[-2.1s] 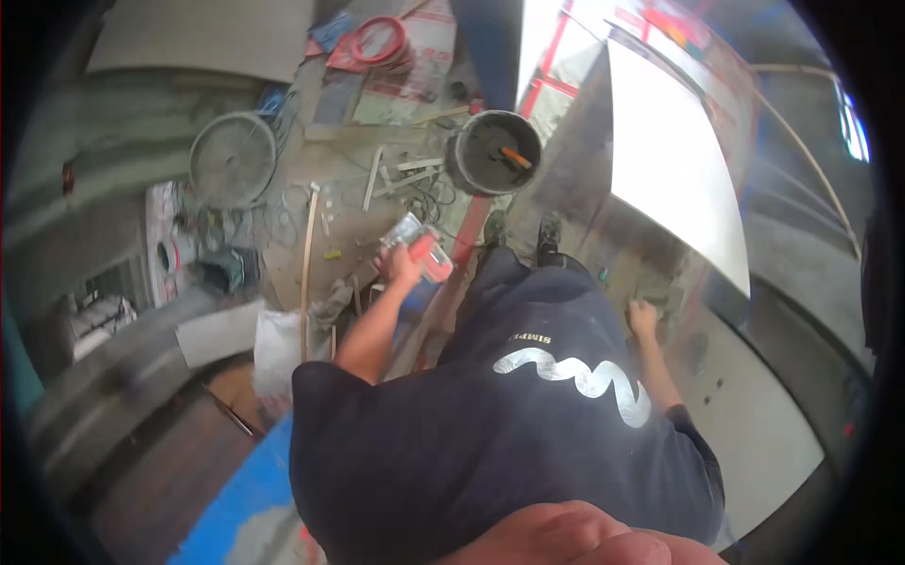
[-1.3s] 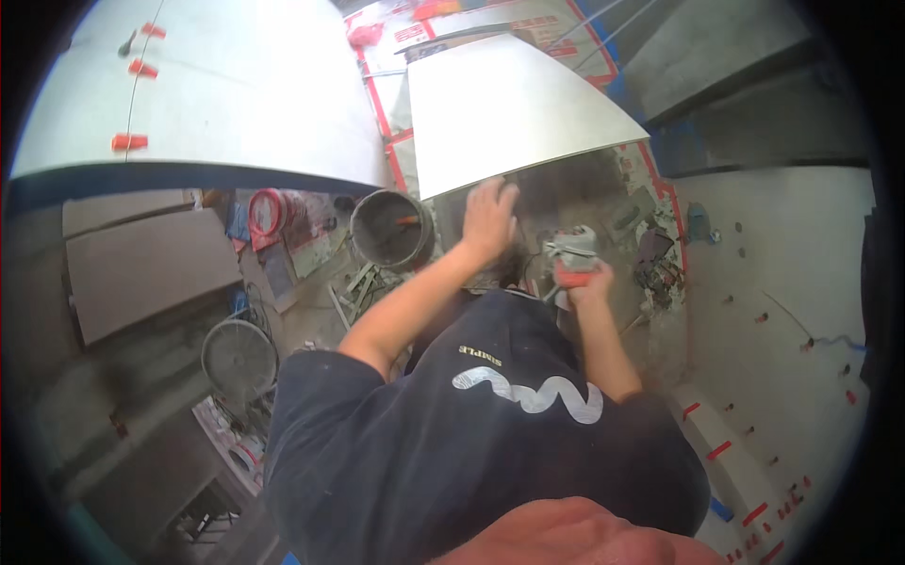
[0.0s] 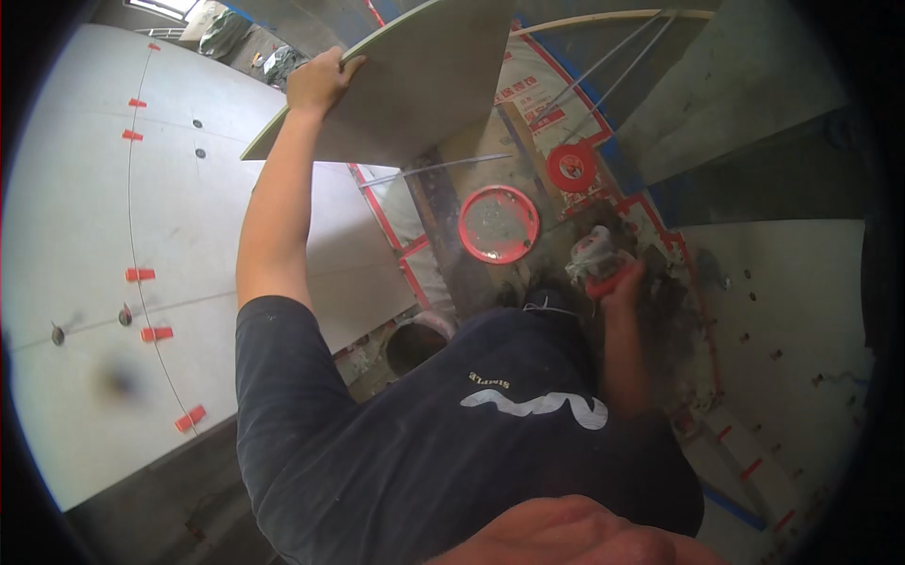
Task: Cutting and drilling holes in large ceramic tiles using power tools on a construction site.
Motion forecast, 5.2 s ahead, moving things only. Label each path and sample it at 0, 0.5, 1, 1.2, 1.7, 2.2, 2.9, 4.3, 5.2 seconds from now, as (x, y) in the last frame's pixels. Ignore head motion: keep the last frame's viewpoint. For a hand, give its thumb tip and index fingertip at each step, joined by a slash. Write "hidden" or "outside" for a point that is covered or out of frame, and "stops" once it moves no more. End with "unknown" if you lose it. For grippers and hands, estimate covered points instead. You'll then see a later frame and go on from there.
red-handled electric tile saw: (597, 261) (510, 144) (511, 77) (498, 83) (466, 84) (469, 80) stops
large white ceramic tile: (413, 85) (387, 66) (373, 55) (358, 54) (355, 46) stops
left hand: (360, 62)/(337, 67) (323, 30)/(306, 39) (313, 22)/(300, 29) (308, 22)/(295, 30) (305, 22)/(289, 32) (312, 27)/(293, 36) stops
right hand: (639, 261)/(618, 249) (554, 141)/(531, 140) (545, 81)/(527, 76) (528, 103)/(515, 87) (490, 105)/(479, 87) (494, 96)/(484, 80) stops

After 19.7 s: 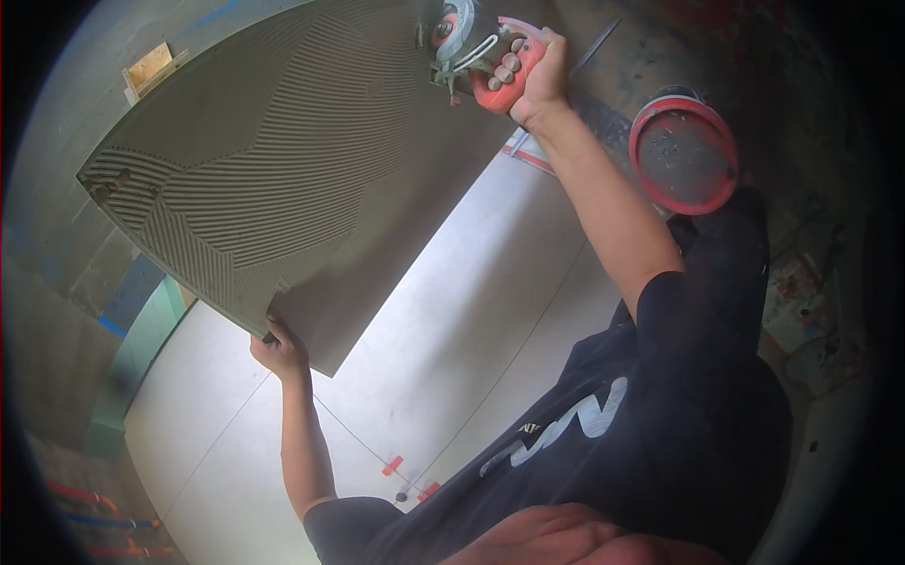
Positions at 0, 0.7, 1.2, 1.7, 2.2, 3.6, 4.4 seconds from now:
right hand: (541, 33)/(506, 33) (536, 34)/(498, 33) (537, 31)/(500, 28) (536, 28)/(497, 27) (530, 32)/(506, 44) (537, 24)/(497, 23) (563, 40)/(519, 30)

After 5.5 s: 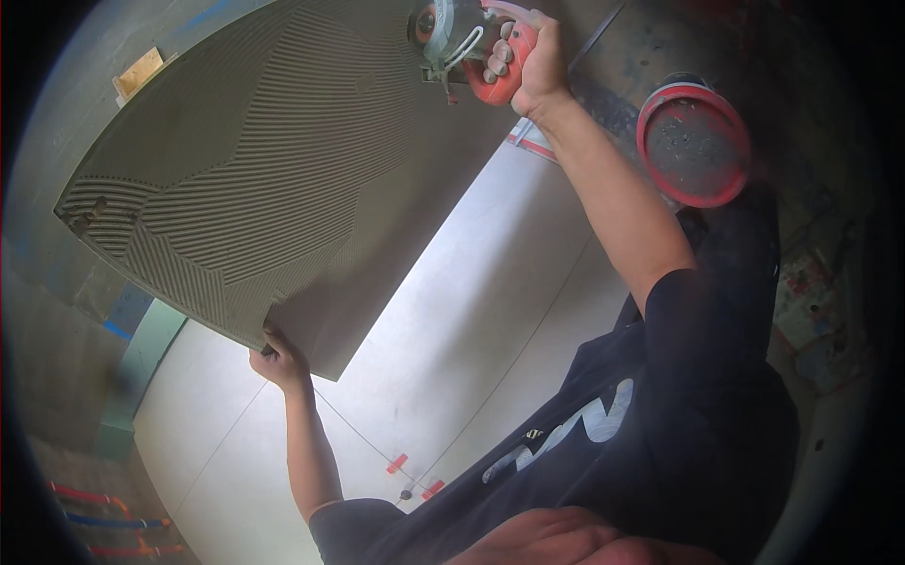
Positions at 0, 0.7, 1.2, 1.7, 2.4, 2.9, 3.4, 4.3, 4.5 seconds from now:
red-handled electric tile saw: (471, 38) (469, 39) (479, 40) (470, 38) (486, 41) (559, 70) (613, 81) (800, 84) (822, 119)
large white ceramic tile: (307, 158) (306, 159) (305, 158) (306, 160) (305, 161) (308, 149) (313, 224) (436, 196) (472, 194)
left hand: (266, 325)/(275, 327) (265, 324)/(273, 327) (264, 322)/(271, 327) (265, 325)/(274, 329) (260, 324)/(268, 327) (261, 304)/(260, 299) (292, 297)/(287, 295) (490, 251)/(468, 220) (542, 250)/(524, 228)
right hand: (547, 17)/(494, 13) (529, 13)/(488, 16) (541, 10)/(496, 15) (540, 12)/(489, 10) (547, 18)/(507, 22) (597, 39)/(569, 47) (640, 31)/(621, 54) unknown

